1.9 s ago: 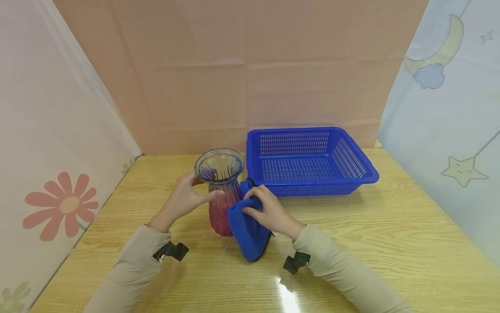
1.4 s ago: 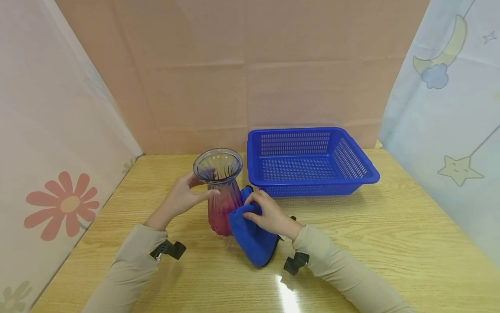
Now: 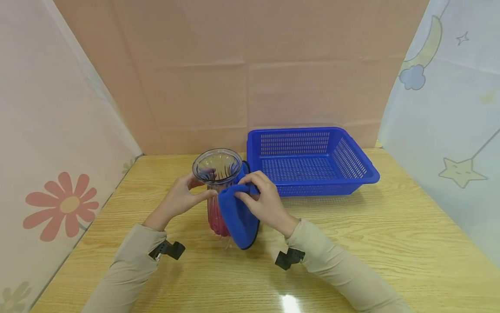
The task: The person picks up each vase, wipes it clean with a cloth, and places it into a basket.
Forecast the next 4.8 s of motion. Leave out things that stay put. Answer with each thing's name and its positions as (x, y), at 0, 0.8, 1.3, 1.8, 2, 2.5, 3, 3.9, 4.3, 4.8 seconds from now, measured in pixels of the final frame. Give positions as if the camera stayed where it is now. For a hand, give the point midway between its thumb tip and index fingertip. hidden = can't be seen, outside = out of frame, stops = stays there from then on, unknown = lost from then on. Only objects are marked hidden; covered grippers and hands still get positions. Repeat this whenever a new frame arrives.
blue cloth with black trim: (241, 210) (240, 199) (238, 205) (237, 210) (239, 215) (245, 220) (246, 222) (240, 206) (243, 197) (242, 199)
right hand: (240, 192) (244, 182) (238, 188) (236, 198) (237, 202) (242, 208) (243, 207) (241, 188) (249, 181) (247, 182)

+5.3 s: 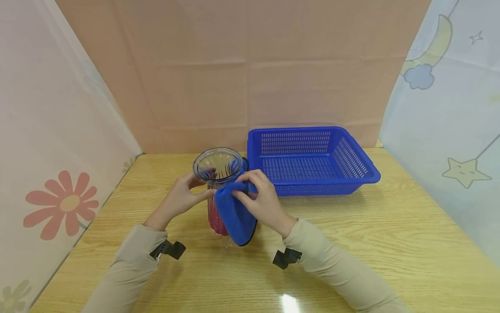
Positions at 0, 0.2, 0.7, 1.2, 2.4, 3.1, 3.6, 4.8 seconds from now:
blue cloth with black trim: (237, 207) (237, 209) (241, 216) (246, 218) (246, 218) (240, 207) (242, 201) (238, 208)
right hand: (237, 190) (237, 193) (241, 201) (243, 204) (244, 203) (240, 189) (246, 182) (238, 192)

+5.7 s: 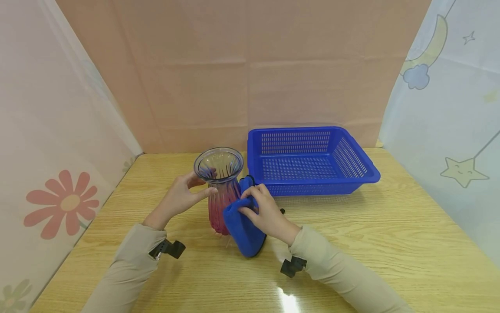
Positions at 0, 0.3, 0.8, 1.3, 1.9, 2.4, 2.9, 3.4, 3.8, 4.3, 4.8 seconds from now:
blue cloth with black trim: (246, 221) (244, 218) (240, 210) (240, 197) (237, 208) (240, 208) (244, 210) (250, 210) (256, 212) (280, 212) (300, 219)
right hand: (244, 208) (243, 205) (240, 192) (248, 182) (236, 195) (241, 197) (247, 200) (254, 203) (260, 207) (284, 207) (302, 214)

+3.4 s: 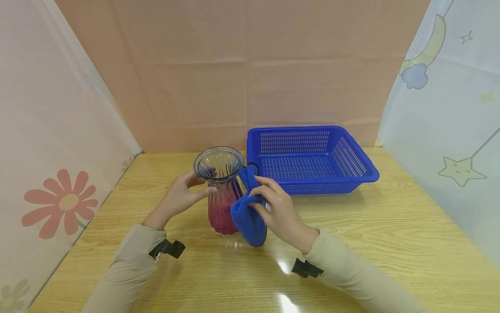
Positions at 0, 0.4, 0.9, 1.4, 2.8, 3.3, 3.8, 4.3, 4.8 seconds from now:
blue cloth with black trim: (250, 210) (256, 211) (280, 212) (300, 218) (326, 226) stops
right hand: (254, 202) (260, 206) (284, 206) (302, 213) (310, 227) (304, 233) (303, 235) (302, 220) (332, 180)

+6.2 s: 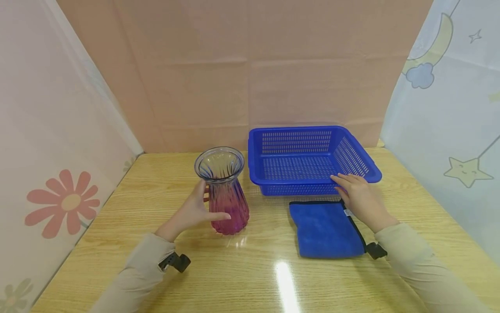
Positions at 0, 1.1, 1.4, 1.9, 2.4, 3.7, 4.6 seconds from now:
pink and blue ribbed glass vase: (225, 191) (227, 191) (223, 182) (221, 174) (223, 164) (230, 144) (246, 137)
left hand: (224, 193) (229, 195) (225, 189) (221, 180) (220, 167) (229, 146) (242, 142)

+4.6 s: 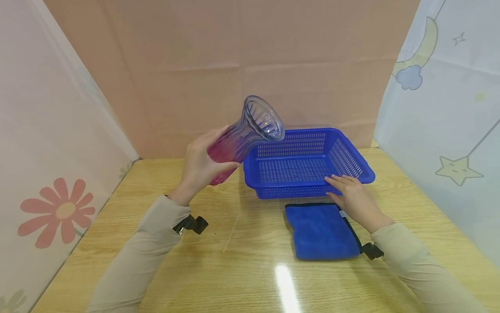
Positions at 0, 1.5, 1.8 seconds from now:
pink and blue ribbed glass vase: (241, 141) (259, 131) (267, 132)
left hand: (237, 146) (267, 134) (276, 134)

